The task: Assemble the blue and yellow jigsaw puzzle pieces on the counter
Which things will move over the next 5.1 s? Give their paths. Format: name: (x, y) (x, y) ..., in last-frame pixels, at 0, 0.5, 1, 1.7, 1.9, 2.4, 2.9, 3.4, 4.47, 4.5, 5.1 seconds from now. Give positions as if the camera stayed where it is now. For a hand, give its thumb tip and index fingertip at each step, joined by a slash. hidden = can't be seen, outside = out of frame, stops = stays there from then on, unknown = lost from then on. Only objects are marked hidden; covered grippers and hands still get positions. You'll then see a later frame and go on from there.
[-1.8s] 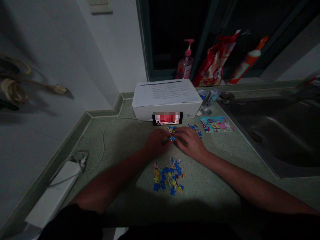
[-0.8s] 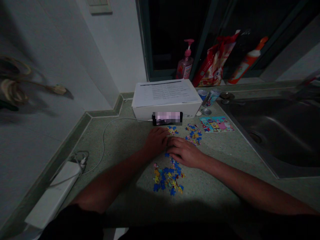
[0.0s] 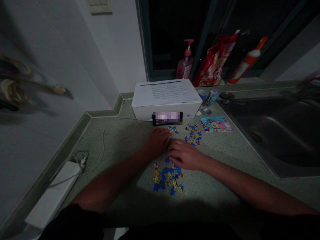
right hand: (169, 158)/(166, 160) (170, 157)/(167, 160) (175, 140)/(172, 138) (174, 140)/(171, 140) (174, 140)/(171, 140) (175, 140)/(173, 138) (175, 139)/(171, 133) (175, 140)/(171, 136) (180, 137)/(177, 134) (180, 137)/(176, 135) (175, 141)/(172, 139)

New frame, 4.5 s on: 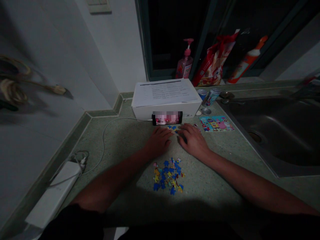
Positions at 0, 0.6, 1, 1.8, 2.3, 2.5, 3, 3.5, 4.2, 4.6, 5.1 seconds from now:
yellow and white jigsaw piece: (174, 132) (173, 138) (173, 138) (173, 141) (173, 139) (173, 138) (182, 132) hidden hidden hidden hidden
blue jigsaw piece: hidden hidden hidden hidden hidden hidden hidden hidden hidden (176, 133) (172, 140)
left hand: (170, 141)/(175, 135) (170, 140)/(172, 140) (170, 139)/(172, 138) (169, 141)/(172, 140) (169, 141)/(171, 139) (168, 141)/(170, 138) (167, 140)/(171, 135) (170, 142)/(173, 140) (170, 143)/(175, 142) (170, 142)/(175, 139) (172, 141)/(172, 138)
right hand: (180, 137)/(176, 134) (175, 141)/(172, 139) (175, 140)/(172, 140) (174, 142)/(172, 139) (175, 141)/(172, 139) (176, 141)/(172, 137) (183, 132)/(182, 129) (189, 134)/(188, 131) (176, 137)/(173, 136) (179, 134)/(177, 135) (176, 138)/(175, 141)

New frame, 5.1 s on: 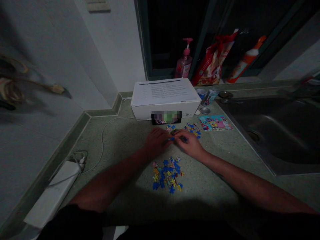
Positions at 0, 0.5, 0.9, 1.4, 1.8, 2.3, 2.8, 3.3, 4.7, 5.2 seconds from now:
blue jigsaw piece: (171, 139) (172, 139) (172, 140) (170, 151) (169, 154) hidden hidden hidden hidden hidden
yellow jigsaw piece: hidden hidden hidden hidden hidden hidden hidden (170, 137) (171, 139) (169, 149)
left hand: (172, 140)/(171, 138) (171, 141)/(171, 139) (172, 142)/(172, 140) (161, 134)/(166, 130) (166, 137)/(170, 133) (168, 139)/(171, 136) (169, 139)/(172, 138) (167, 140)/(169, 140) (168, 140)/(168, 138) (163, 135)/(166, 133)
right hand: (175, 137)/(174, 140) (175, 138)/(174, 140) (175, 138)/(174, 139) (172, 150)/(170, 154) (170, 152)/(169, 155) (169, 157)/(168, 161) (168, 156)/(167, 159) (174, 142)/(170, 142) (174, 140)/(172, 140) (173, 148)/(169, 149)

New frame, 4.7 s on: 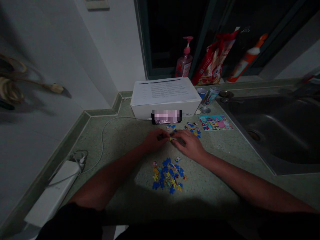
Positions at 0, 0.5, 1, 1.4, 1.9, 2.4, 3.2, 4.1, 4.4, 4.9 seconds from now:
yellow jigsaw piece: (171, 139) (169, 148) (167, 153) (166, 153) (164, 156) (166, 159) stops
left hand: (168, 139)/(168, 138) (163, 134)/(166, 133) (165, 137)/(169, 136) (166, 138)/(172, 137) (166, 138)/(173, 137) (166, 137)/(172, 136) (167, 140)/(174, 139) (168, 141)/(173, 140) (168, 141)/(173, 140) (168, 140)/(176, 141)
right hand: (174, 140)/(172, 140) (173, 147)/(169, 149) (171, 153)/(168, 156) (170, 155)/(164, 159) (168, 160)/(163, 163) (176, 138)/(173, 134) (180, 137)/(177, 136) (176, 137)/(173, 135) (176, 136)/(174, 136) (176, 138)/(175, 137)

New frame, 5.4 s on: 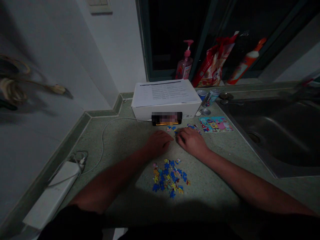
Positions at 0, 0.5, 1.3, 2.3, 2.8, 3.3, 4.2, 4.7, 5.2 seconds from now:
red and pink jigsaw piece: (173, 139) (172, 142) (171, 141) (171, 138) (171, 139) (171, 139) (168, 133) stops
left hand: (167, 142)/(177, 143) (170, 142)/(176, 143) (169, 141)/(175, 143) (169, 140)/(172, 138) (169, 141)/(171, 138) (169, 141)/(171, 138) stops
right hand: (178, 136)/(178, 138) (175, 140)/(173, 143) (174, 141)/(172, 142) (175, 140)/(174, 141) (174, 141)/(171, 138) (174, 141)/(172, 138) (179, 136)/(175, 133) (176, 136)/(173, 134) (174, 137)/(172, 137)

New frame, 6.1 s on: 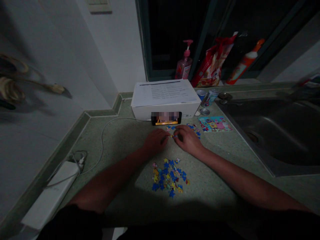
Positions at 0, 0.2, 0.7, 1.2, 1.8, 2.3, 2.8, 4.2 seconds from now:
multicolored jigsaw piece: (173, 135) (171, 137) (170, 138) (170, 137) (172, 137) (170, 145) (167, 150) (167, 157)
right hand: (176, 137)/(174, 137) (176, 138)/(175, 137) (174, 139)/(174, 140) (174, 138)/(172, 138) (174, 138)/(171, 136) (171, 145)/(168, 146) (168, 152)/(166, 153) (178, 137)/(171, 136)

